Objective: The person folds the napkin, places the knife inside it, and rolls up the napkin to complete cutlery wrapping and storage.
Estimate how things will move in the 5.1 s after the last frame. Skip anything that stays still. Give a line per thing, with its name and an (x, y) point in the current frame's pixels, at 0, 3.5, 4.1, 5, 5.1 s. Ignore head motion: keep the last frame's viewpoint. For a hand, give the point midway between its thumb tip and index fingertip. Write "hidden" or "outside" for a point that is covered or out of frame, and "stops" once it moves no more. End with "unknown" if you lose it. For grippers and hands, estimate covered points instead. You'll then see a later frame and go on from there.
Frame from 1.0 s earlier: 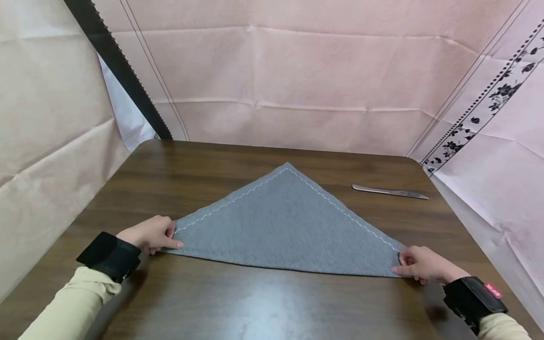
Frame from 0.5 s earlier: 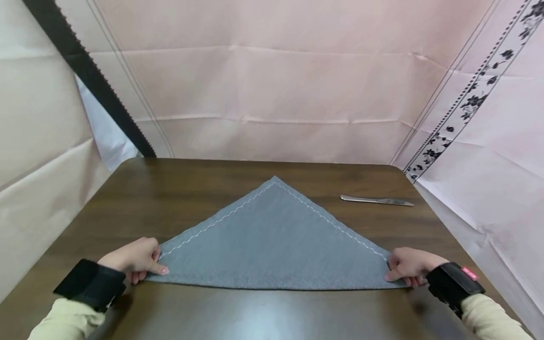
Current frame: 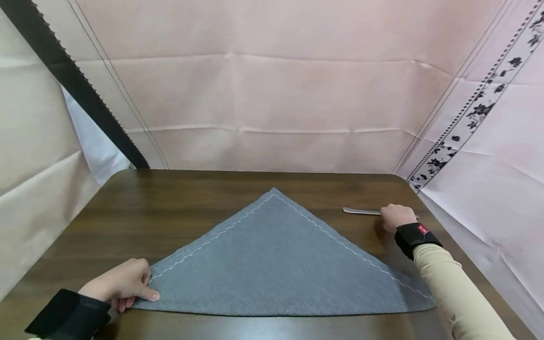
silver table knife: (381, 212) hidden (269, 287) stops
left hand: (149, 296) (153, 291) stops

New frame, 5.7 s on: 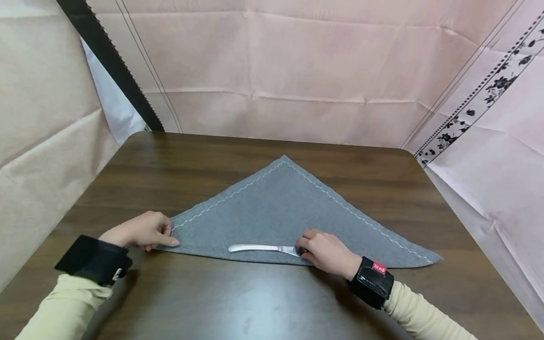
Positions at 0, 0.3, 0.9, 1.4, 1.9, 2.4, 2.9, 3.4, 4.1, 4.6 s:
gray cloth napkin with white stitching: (282, 217) (282, 217) (283, 218) (283, 212) (282, 219) (284, 217) (275, 208) (285, 218) stops
left hand: (168, 240) (142, 237) (152, 229) (196, 237) (211, 233) (203, 238) (215, 243) (231, 250) (235, 253) (246, 235)
right hand: (299, 253) (298, 255) (297, 255) (244, 243) (213, 234) (228, 230) (269, 216) (307, 227) (320, 253) (321, 259)

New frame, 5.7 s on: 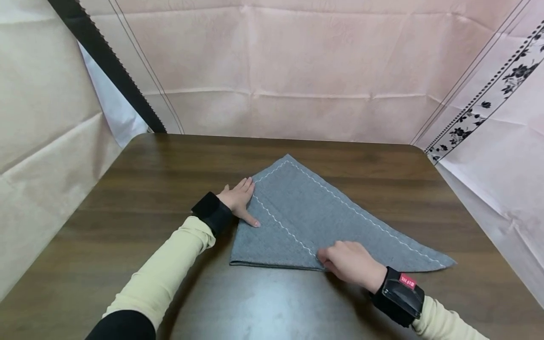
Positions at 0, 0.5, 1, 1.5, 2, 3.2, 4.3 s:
gray cloth napkin with white stitching: (288, 219) (288, 219) (288, 219) (288, 219) (288, 219) (292, 214) (301, 214)
right hand: (325, 264) (323, 262) (324, 263) (324, 262) (322, 263) (432, 261) (406, 237)

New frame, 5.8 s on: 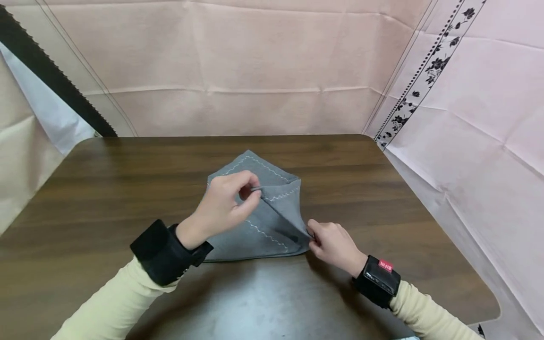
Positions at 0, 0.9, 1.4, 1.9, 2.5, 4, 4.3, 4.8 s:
gray cloth napkin with white stitching: (259, 210) (246, 208) (246, 208) (248, 210) (250, 209) stops
left hand: (255, 193) (194, 234) (196, 247) (204, 253) (205, 251) (217, 247) (225, 265) (212, 252)
right hand: (312, 239) (299, 249) (282, 230) (269, 179) (278, 178) (269, 260) (268, 262) (283, 249)

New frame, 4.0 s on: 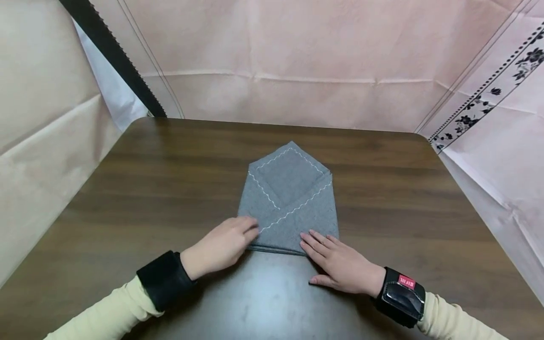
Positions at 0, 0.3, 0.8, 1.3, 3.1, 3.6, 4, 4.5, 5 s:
left hand: (252, 240) (258, 260) (246, 244) (251, 238) (254, 224) (253, 220) (257, 216) (277, 233) (255, 226)
right hand: (303, 262) (302, 263) (319, 252) (320, 247) (322, 227) (324, 227) (323, 224) (316, 230) (316, 234)

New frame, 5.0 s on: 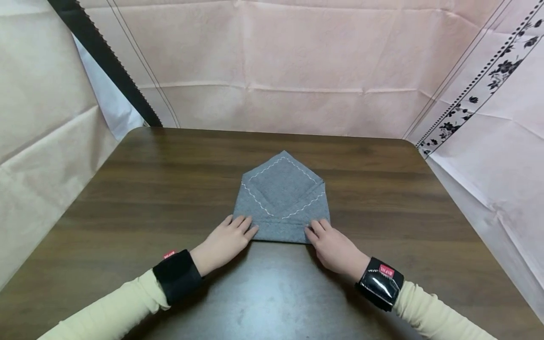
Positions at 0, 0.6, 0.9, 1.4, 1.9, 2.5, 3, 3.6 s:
left hand: (250, 230) (245, 232) (246, 232) (245, 242) (245, 235) (241, 222) (241, 215) (238, 216)
right hand: (309, 237) (310, 232) (312, 233) (317, 239) (322, 237) (328, 227) stops

